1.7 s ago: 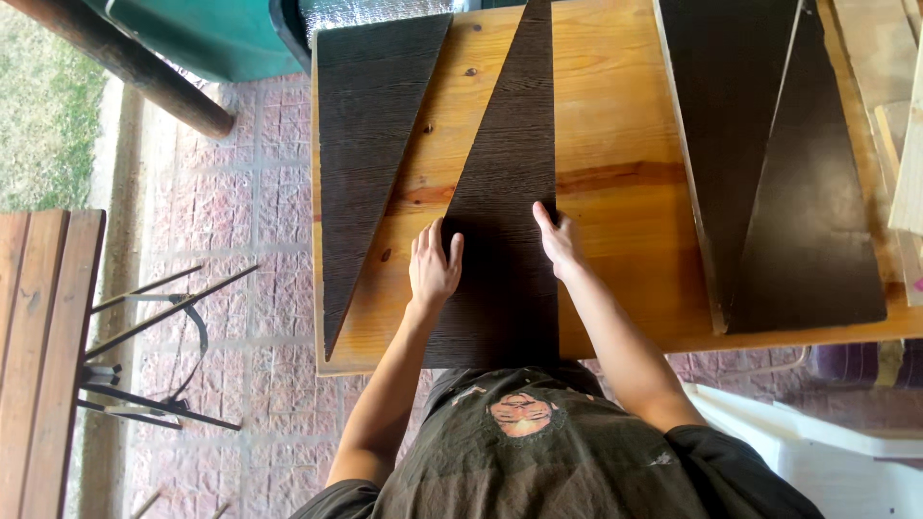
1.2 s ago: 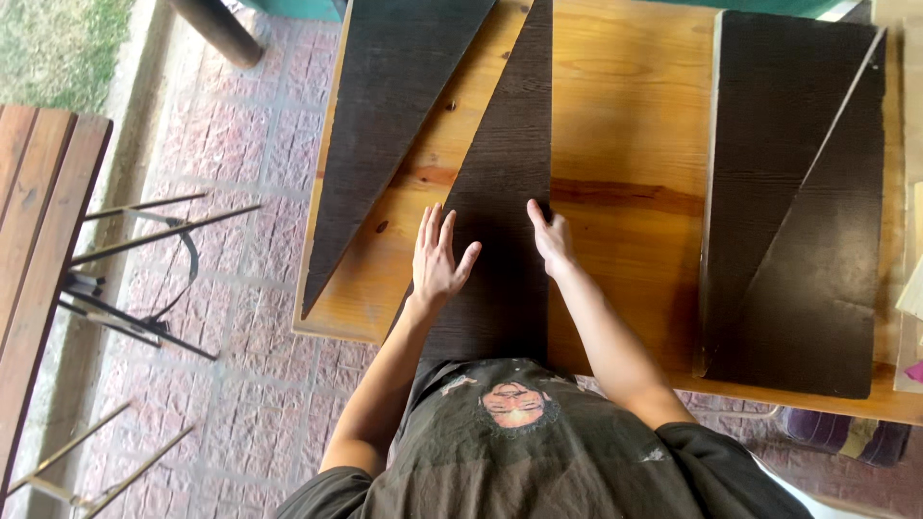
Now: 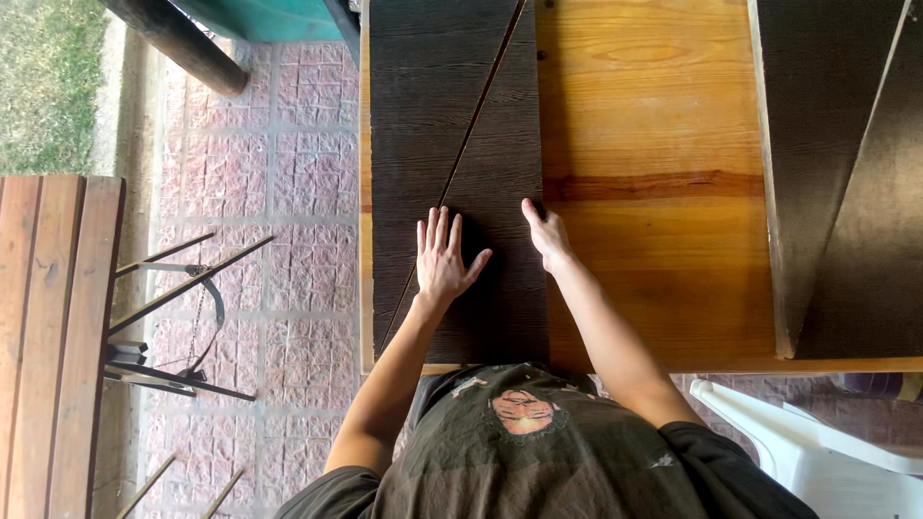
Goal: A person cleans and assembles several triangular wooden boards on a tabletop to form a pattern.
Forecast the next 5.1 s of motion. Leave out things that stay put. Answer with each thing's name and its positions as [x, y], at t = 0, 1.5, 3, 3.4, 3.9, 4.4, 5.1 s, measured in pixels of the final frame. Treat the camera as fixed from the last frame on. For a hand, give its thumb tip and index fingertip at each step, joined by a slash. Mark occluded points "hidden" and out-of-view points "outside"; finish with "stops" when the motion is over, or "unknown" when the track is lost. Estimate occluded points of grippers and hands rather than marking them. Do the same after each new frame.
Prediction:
right hand: [520, 196]/[525, 209] [519, 199]/[525, 221] [514, 214]/[550, 235] [520, 208]/[549, 220] [485, 257]/[503, 224] [480, 257]/[500, 223] [523, 256]/[528, 231]

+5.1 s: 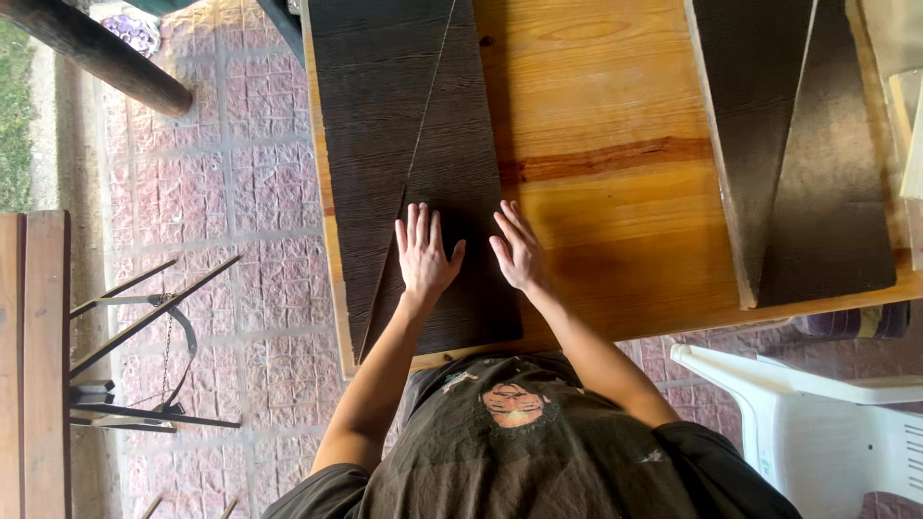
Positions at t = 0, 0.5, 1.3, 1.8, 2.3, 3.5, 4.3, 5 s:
left hand: [466, 240]/[437, 210] [597, 282]/[585, 246] [624, 278]/[615, 244] [657, 267]/[660, 230] [712, 237]/[710, 203] [745, 174]/[701, 182] [735, 160]/[722, 177] [742, 163]/[737, 171]
right hand: [491, 237]/[493, 212] [622, 264]/[629, 245] [638, 279]/[649, 260] [668, 261]/[663, 256] [748, 202]/[750, 196] [762, 173]/[771, 146] [812, 119]/[800, 120] [781, 112]/[765, 120]

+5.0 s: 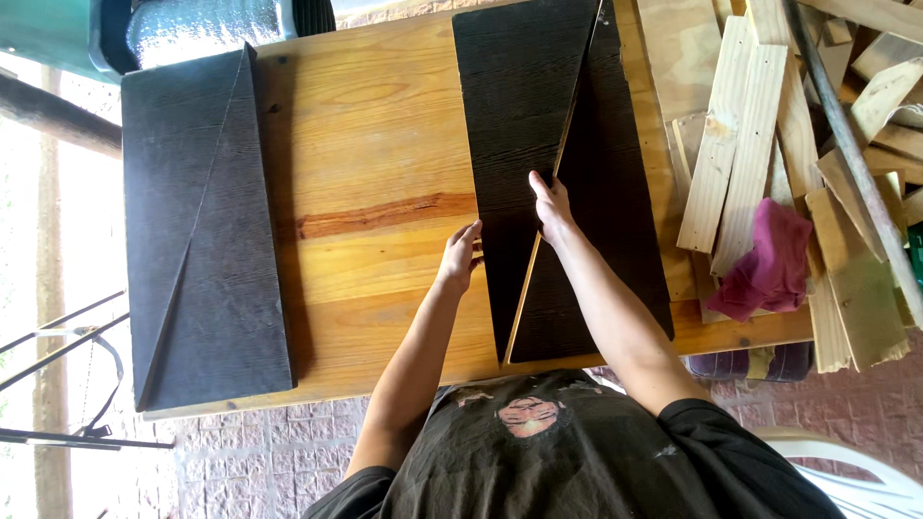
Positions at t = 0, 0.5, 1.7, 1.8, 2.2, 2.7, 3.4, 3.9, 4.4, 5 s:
dark triangular wooden board: [519, 115] [484, 103] [428, 120] [427, 129] [394, 131] [345, 135] [327, 138] [291, 154] [208, 163] [154, 167]
left hand: [481, 220]/[488, 225] [432, 210]/[444, 216] [394, 223]/[409, 242] [391, 231]/[405, 253] [357, 237]/[372, 263] [279, 245]/[274, 243] [301, 294]/[243, 249] [303, 305]/[232, 269] [208, 305]/[142, 275] [149, 289]/[89, 264]
right hand: [532, 166]/[538, 170] [493, 173]/[498, 172] [468, 145]/[471, 145] [463, 148]/[466, 150] [429, 167]/[442, 164] [356, 178]/[368, 177] [335, 187]/[344, 189] [300, 200]/[308, 209] [200, 204]/[212, 210] [147, 190]/[171, 194]

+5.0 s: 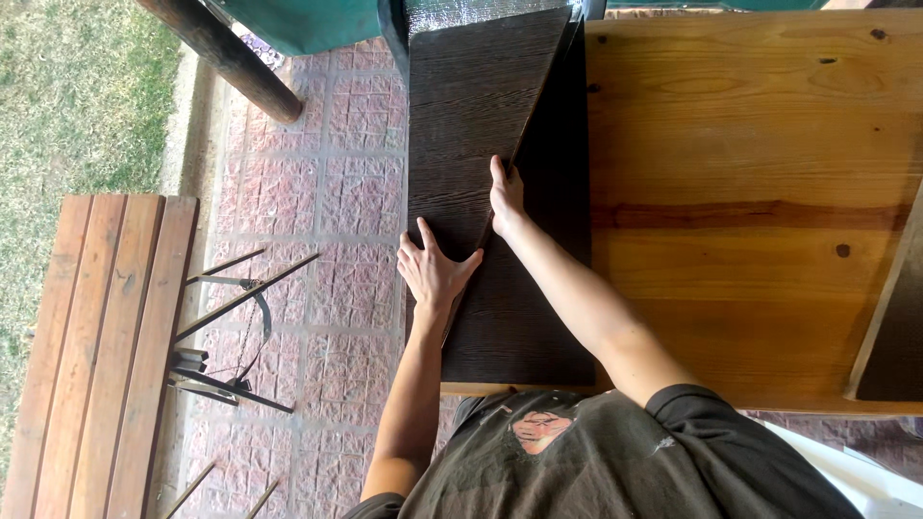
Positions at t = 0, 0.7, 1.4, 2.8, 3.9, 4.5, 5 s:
left hand: [482, 255]/[418, 219] [489, 241]/[428, 208] [492, 239]/[433, 205] [497, 276]/[460, 228] [623, 327]/[609, 286] [672, 334]/[650, 298] [682, 316]/[669, 288]
right hand: [491, 152]/[491, 160] [489, 149]/[496, 162] [493, 190]/[503, 170] [473, 249]/[470, 218] [619, 310]/[628, 290] [715, 322]/[726, 299] [730, 305]/[749, 281]

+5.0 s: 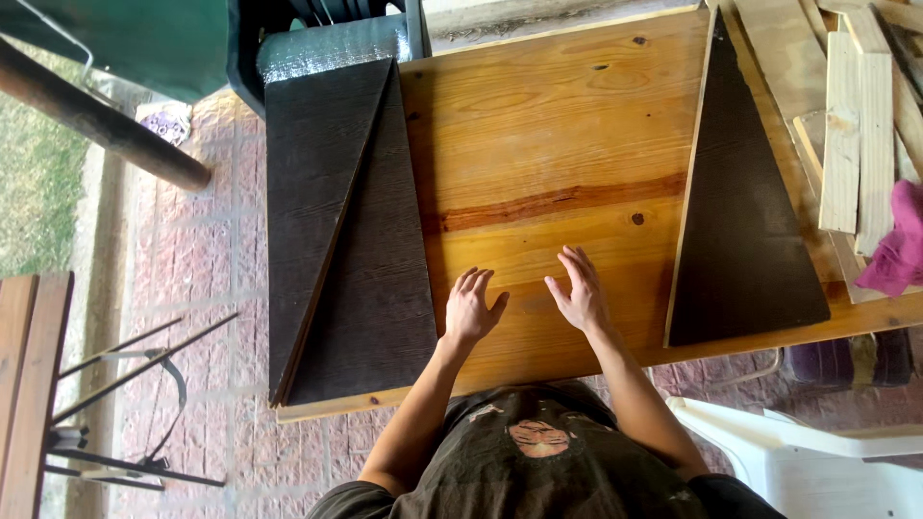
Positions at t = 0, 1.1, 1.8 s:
left hand: [506, 295]/[492, 271] [700, 250]/[666, 218] [708, 198]/[671, 221]
right hand: [545, 277]/[557, 253] [730, 247]/[745, 225] [745, 243]/[763, 221]

